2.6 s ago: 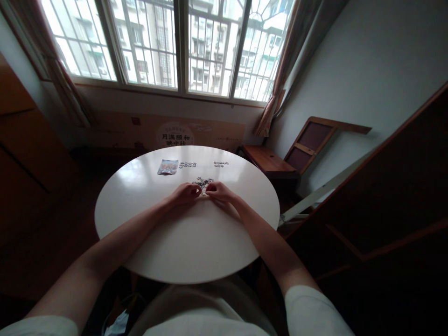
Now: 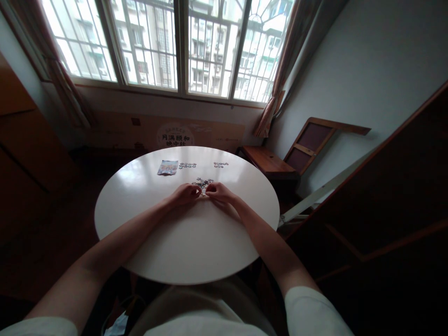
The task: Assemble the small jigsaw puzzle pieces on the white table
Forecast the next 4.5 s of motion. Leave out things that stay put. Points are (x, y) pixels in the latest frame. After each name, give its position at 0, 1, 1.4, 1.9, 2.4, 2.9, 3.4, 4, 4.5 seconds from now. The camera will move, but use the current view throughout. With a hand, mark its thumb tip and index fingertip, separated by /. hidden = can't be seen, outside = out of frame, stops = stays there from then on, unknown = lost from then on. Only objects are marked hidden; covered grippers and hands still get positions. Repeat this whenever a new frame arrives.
small pale jigsaw piece: hidden hidden hidden hidden hidden hidden (201, 190) (188, 182) (183, 181)
left hand: (199, 193)/(200, 195) (200, 193)/(201, 195) (200, 193)/(200, 195) (200, 193)/(201, 195) (200, 193)/(201, 195) (199, 193)/(201, 195) (200, 192)/(200, 194) (186, 182)/(186, 182) (182, 183)/(182, 181)

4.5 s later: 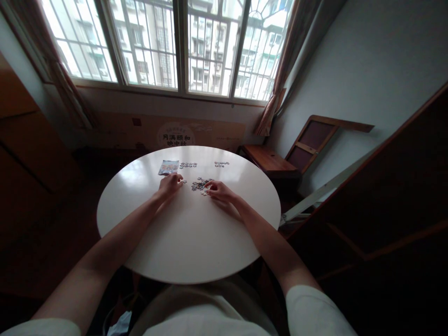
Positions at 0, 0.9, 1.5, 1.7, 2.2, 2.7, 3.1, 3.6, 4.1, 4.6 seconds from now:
small pale jigsaw piece: (184, 181) hidden hidden hidden hidden (185, 168) stops
left hand: (183, 182)/(183, 180) (193, 175)/(189, 175) (195, 173)/(187, 171) (195, 174)/(187, 172) (191, 173)/(187, 169) (192, 183)/(192, 181) (197, 189)/(190, 189) (191, 189)/(189, 187) (191, 189)/(190, 188) (194, 190)/(194, 186)

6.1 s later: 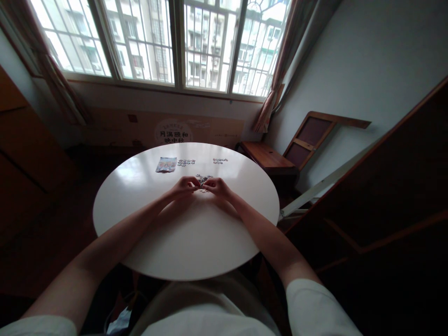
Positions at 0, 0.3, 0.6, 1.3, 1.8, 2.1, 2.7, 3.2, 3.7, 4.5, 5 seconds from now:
left hand: (202, 188)/(200, 187) (201, 189)/(201, 187) (201, 187)/(201, 187) (201, 187)/(201, 187) (197, 182)/(197, 182) (197, 184)/(196, 185) (196, 185)/(198, 185) (200, 185)/(200, 181) (202, 186)/(198, 186) (187, 182)/(186, 180) (187, 182)/(186, 181)
right hand: (202, 187)/(202, 188) (201, 189)/(203, 191) (203, 186)/(204, 188) (203, 186)/(204, 187) (212, 181)/(211, 184) (212, 181)/(210, 180) (205, 191)/(202, 187) (205, 181)/(202, 178) (203, 186)/(199, 182) (206, 187)/(203, 186) (205, 188)/(202, 187)

